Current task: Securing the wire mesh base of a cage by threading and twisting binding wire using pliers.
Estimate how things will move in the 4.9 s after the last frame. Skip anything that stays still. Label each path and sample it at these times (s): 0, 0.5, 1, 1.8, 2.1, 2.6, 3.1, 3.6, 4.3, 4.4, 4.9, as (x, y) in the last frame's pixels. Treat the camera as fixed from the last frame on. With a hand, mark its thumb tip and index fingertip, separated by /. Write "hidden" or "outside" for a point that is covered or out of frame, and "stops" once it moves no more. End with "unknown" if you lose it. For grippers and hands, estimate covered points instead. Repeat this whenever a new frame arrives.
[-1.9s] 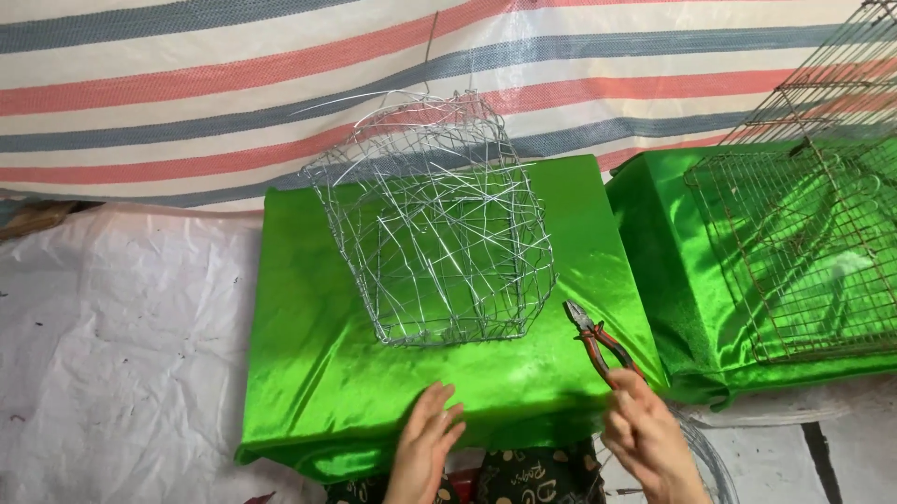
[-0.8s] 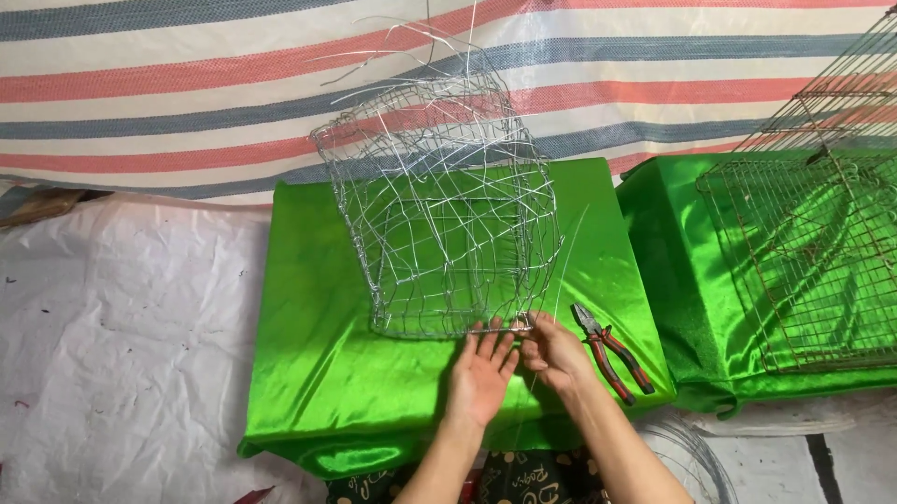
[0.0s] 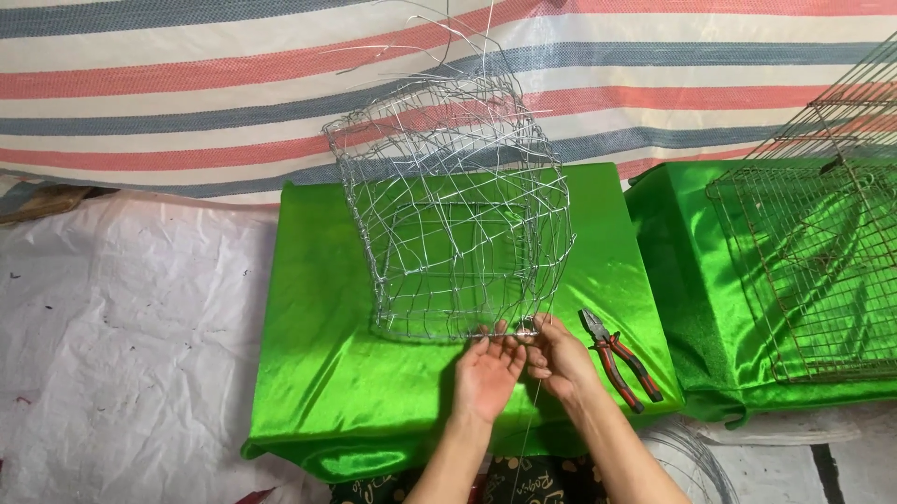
left hand: (488, 338)/(501, 325) (491, 342)/(491, 325) (460, 346)/(442, 334) (474, 335)/(480, 314) (474, 336)/(486, 323) (481, 340)/(481, 335) (470, 337)/(481, 331) stops

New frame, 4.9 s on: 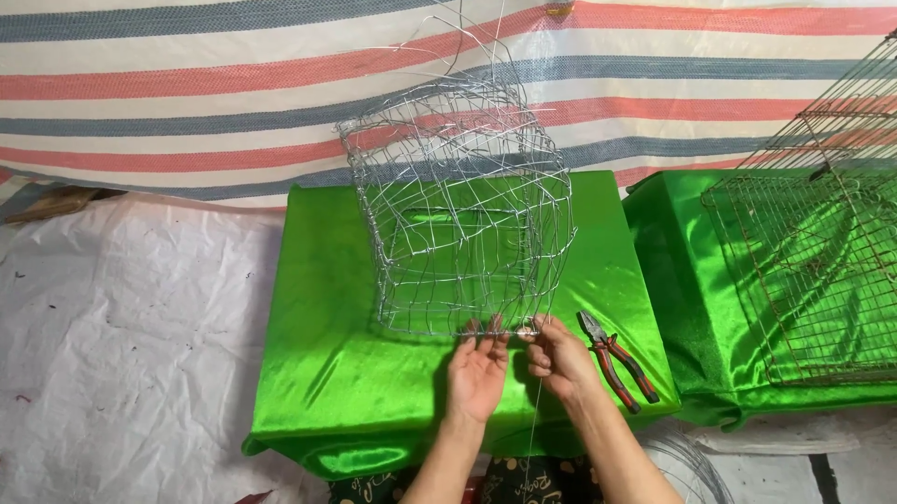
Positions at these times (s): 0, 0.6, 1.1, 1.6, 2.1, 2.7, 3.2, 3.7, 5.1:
thin binding wire piece: (540, 382) (542, 384) (546, 382) (546, 382) (548, 381) (517, 389) (517, 390) (531, 406) (511, 460)
left hand: (476, 338)/(479, 330) (468, 337)/(480, 326) (477, 330)/(480, 327) (482, 337)/(481, 326) (487, 337)/(482, 324) (494, 332)/(498, 330) (463, 358)/(463, 345) (470, 359)/(465, 334) outside/(461, 466)
right hand: (540, 319)/(537, 323) (539, 322)/(533, 323) (543, 319)/(542, 319) (544, 319)/(540, 322) (556, 315)/(549, 320) (524, 325)/(521, 328) (528, 325)/(524, 329) (552, 349)/(539, 329) (560, 497)/(556, 452)

